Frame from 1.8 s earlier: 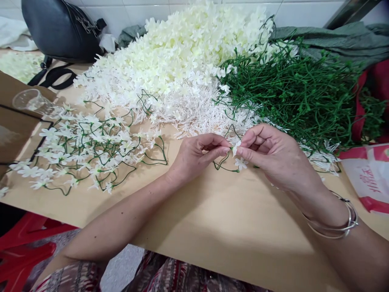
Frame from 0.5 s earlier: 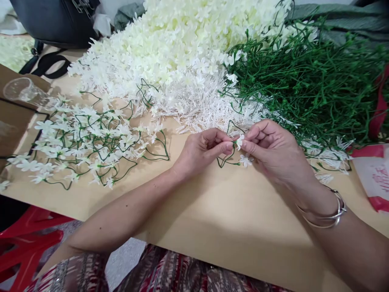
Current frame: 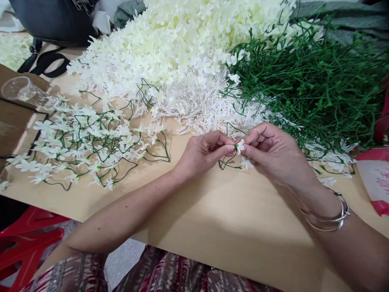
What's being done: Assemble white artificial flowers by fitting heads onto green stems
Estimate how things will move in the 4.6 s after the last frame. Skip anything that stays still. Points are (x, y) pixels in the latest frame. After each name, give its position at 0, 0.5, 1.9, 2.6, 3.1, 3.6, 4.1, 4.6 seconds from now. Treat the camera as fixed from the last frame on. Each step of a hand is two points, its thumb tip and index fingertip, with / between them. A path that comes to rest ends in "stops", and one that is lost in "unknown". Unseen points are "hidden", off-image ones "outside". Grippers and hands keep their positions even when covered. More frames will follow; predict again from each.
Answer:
forked green stem: (224, 162) (225, 164) hidden (187, 177) stops
small white flower head: (239, 147) (240, 144) hidden (202, 171) stops
small white flower head: hidden hidden (243, 145) (225, 134) (224, 130) (243, 143) (244, 142) (260, 137)
left hand: (244, 148)/(233, 151) (248, 147)/(232, 148) (241, 154)/(246, 145) (230, 136)/(216, 134) (231, 134)/(216, 129) (239, 149)/(238, 148) (250, 150)/(238, 148) (225, 134)/(223, 129)
right hand: (232, 148)/(249, 143) (235, 143)/(246, 138) (246, 145)/(248, 147) (246, 140)/(243, 145) (275, 130)/(265, 131) (235, 153)/(246, 160) (239, 146)/(245, 153) (250, 141)/(266, 137)

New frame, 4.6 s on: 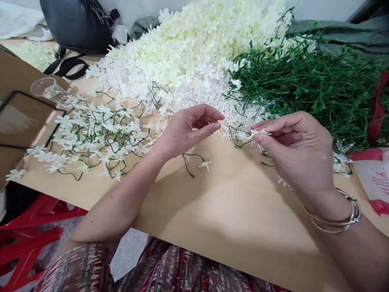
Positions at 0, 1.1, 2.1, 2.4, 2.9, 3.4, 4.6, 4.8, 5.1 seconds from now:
forked green stem: (187, 162) (221, 160) (221, 165) (222, 153) (220, 159) (218, 160) (219, 158) (219, 158) (217, 162)
small white flower head: (258, 132) (234, 154) (225, 155) (228, 152) (227, 155) (224, 155) (224, 153) (224, 153) (223, 145)
left hand: (227, 128)/(225, 124) (230, 153)/(222, 156) (228, 157)/(220, 160) (228, 160)/(222, 151) (226, 156)/(220, 158) (226, 157)/(220, 159) (227, 155)/(219, 158) (227, 155)/(219, 158) (222, 147)/(212, 150)
right hand: (250, 136)/(264, 132) (229, 154)/(236, 152) (224, 155)/(232, 156) (224, 151)/(237, 150) (224, 154)/(234, 153) (221, 155)/(232, 157) (221, 153)/(225, 156) (220, 153)/(224, 156) (235, 141)/(235, 140)

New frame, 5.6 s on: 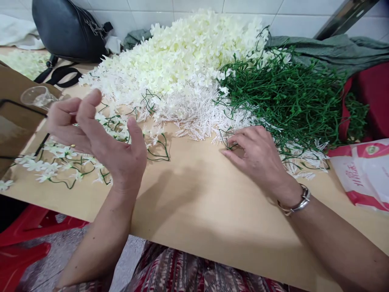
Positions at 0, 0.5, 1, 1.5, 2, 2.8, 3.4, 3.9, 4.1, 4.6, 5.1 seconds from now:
forked green stem: hidden hidden (211, 171) (214, 164) (202, 183) (202, 183) (202, 183) (202, 183) (202, 183) (202, 183) (210, 192)
small white flower head: hidden hidden hidden hidden (216, 154) (207, 146) (214, 155) (212, 155) (212, 156) (233, 140) (235, 139)
right hand: (224, 149)/(226, 149) (286, 118)/(276, 120) (225, 156)/(224, 158) (239, 141)/(237, 145) (218, 154)/(220, 151) (224, 151)/(225, 151) (214, 157)/(219, 160) (214, 157)/(215, 160) (213, 161)/(212, 158) (234, 141)/(233, 141) (232, 138)/(236, 137)

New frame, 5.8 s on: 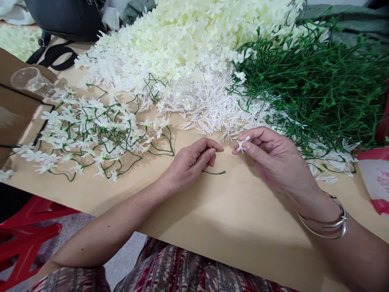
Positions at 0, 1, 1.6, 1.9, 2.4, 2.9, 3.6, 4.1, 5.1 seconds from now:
forked green stem: (211, 171) (215, 173) (214, 177) (215, 176) (216, 176) (215, 174) (217, 176) (208, 166) (208, 179)
small white flower head: (243, 144) (231, 158) (231, 159) (231, 160) (228, 159) (230, 159) (228, 161) (216, 149) hidden
left hand: (217, 150)/(222, 149) (230, 162)/(225, 160) (230, 165)/(225, 163) (230, 166)/(225, 164) (230, 164)/(224, 164) (230, 161)/(224, 163) (227, 164)/(225, 166) (207, 154)/(210, 152) (227, 159)/(234, 146)
right hand: (237, 143)/(238, 143) (226, 157)/(229, 159) (225, 160)/(231, 164) (224, 162)/(231, 165) (220, 161)/(230, 164) (225, 159)/(230, 160) (221, 164)/(231, 164) (249, 132)/(240, 130) (229, 154)/(235, 148)

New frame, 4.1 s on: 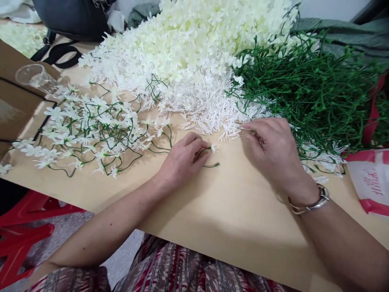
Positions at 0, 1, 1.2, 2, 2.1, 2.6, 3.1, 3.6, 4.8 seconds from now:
forked green stem: (207, 164) (206, 175) (206, 175) (206, 175) (206, 175) (206, 175) (206, 175) (206, 175) (217, 159)
small white flower head: (214, 148) hidden hidden (212, 156) (212, 156) (212, 156) hidden hidden (228, 159)
small white flower head: hidden (230, 149) (229, 154) (204, 134) (205, 135) (208, 133) (226, 150) (229, 150) (240, 148)
left hand: (206, 153)/(209, 150) (225, 157)/(232, 144) (227, 158)/(229, 152) (207, 134)/(196, 133) (204, 134)/(193, 126) (210, 139)/(203, 131) (224, 153)/(220, 147) (224, 155)/(225, 149) (223, 154)/(220, 154)
right hand: (246, 133)/(238, 130) (226, 152)/(233, 147) (224, 155)/(232, 150) (239, 142)/(238, 140) (237, 145)/(234, 144) (239, 145)/(238, 148) (222, 155)/(237, 154) (224, 153)/(224, 149) (235, 148)/(241, 146)

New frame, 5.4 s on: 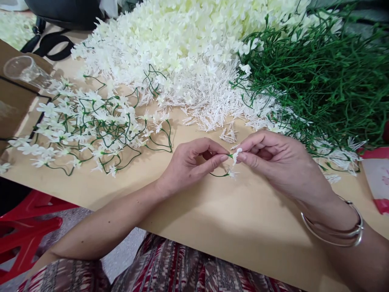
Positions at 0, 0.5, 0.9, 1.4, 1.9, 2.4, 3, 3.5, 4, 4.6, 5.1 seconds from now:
forked green stem: (216, 170) (214, 172) (213, 172) (215, 172) (101, 89) hidden hidden hidden hidden hidden hidden
forked green stem: hidden hidden hidden hidden hidden hidden (222, 135) (206, 144) (211, 164) (214, 161) (219, 169)
small white flower head: (236, 154) (229, 156) (226, 155) (230, 151) hidden hidden hidden hidden hidden hidden hidden
small white flower head: hidden hidden hidden hidden hidden hidden hidden (201, 133) (218, 139) (219, 151) (223, 152)
left hand: (232, 158)/(227, 160) (232, 161)/(222, 162) (230, 159)/(220, 161) (227, 153)/(221, 156) (127, 115)/(39, 67) (211, 150)/(226, 132) (212, 145)/(214, 133) (200, 133)/(196, 130) (217, 153)/(219, 139) (221, 156)/(219, 136) (224, 161)/(224, 143)
right hand: (230, 156)/(238, 155) (223, 159)/(231, 158) (221, 157)/(228, 157) (233, 144)/(230, 142) (246, 134)/(239, 134) (250, 130)/(246, 123) (221, 161)/(205, 152) (233, 146)/(227, 140) (242, 135)/(239, 139) (228, 156)/(221, 143) (230, 152)/(223, 155)

